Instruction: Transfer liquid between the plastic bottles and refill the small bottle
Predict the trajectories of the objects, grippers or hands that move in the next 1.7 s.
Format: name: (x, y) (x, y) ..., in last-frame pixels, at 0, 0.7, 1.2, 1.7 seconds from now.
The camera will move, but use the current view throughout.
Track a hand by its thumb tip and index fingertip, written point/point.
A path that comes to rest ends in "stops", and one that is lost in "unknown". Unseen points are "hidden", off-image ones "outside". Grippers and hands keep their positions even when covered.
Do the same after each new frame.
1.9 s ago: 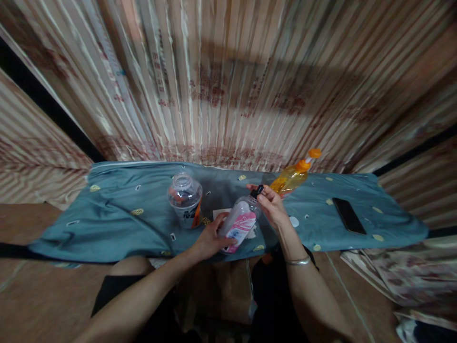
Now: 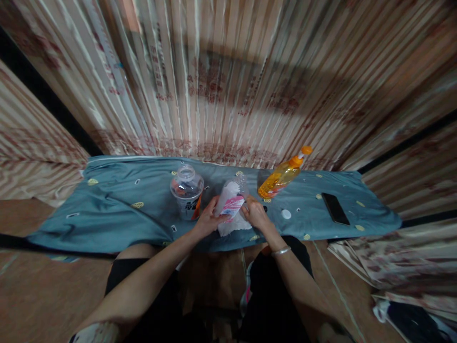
small clear bottle with pink label: (231, 201) (234, 200) (246, 191) (243, 190)
white paper tissue: (235, 224) (235, 224) (235, 212) (235, 213)
left hand: (231, 217)/(226, 202) (232, 216)/(227, 199) (228, 219)/(224, 199) (216, 218)/(223, 203)

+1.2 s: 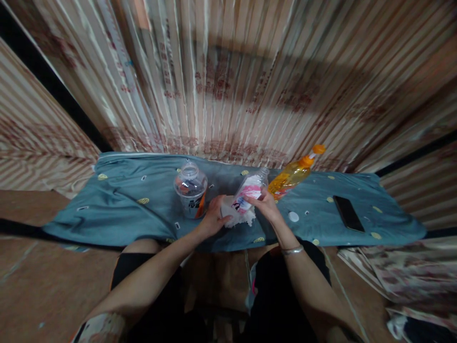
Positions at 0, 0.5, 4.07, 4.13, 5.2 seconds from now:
small clear bottle with pink label: (251, 191) (248, 189) (238, 193) (238, 194) (247, 192)
large clear bottle with orange and black label: (191, 191) (191, 191) (191, 188) (190, 188) (205, 181)
left hand: (231, 218)/(228, 198) (220, 216)/(227, 202) (205, 212)/(183, 193) (204, 212)/(186, 195) (206, 212)/(199, 195)
right hand: (241, 198)/(248, 193) (236, 195)/(245, 191) (229, 211)/(233, 197) (229, 212)/(233, 199) (234, 207)/(240, 202)

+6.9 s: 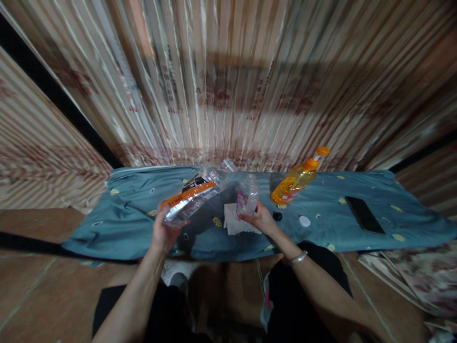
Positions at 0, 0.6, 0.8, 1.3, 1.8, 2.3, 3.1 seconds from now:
left hand: (172, 203)/(174, 198) (166, 200)/(167, 191) (163, 200)/(165, 190) (162, 201)/(164, 190) (159, 203)/(161, 194) (164, 204)/(163, 202) (184, 212)/(172, 194)

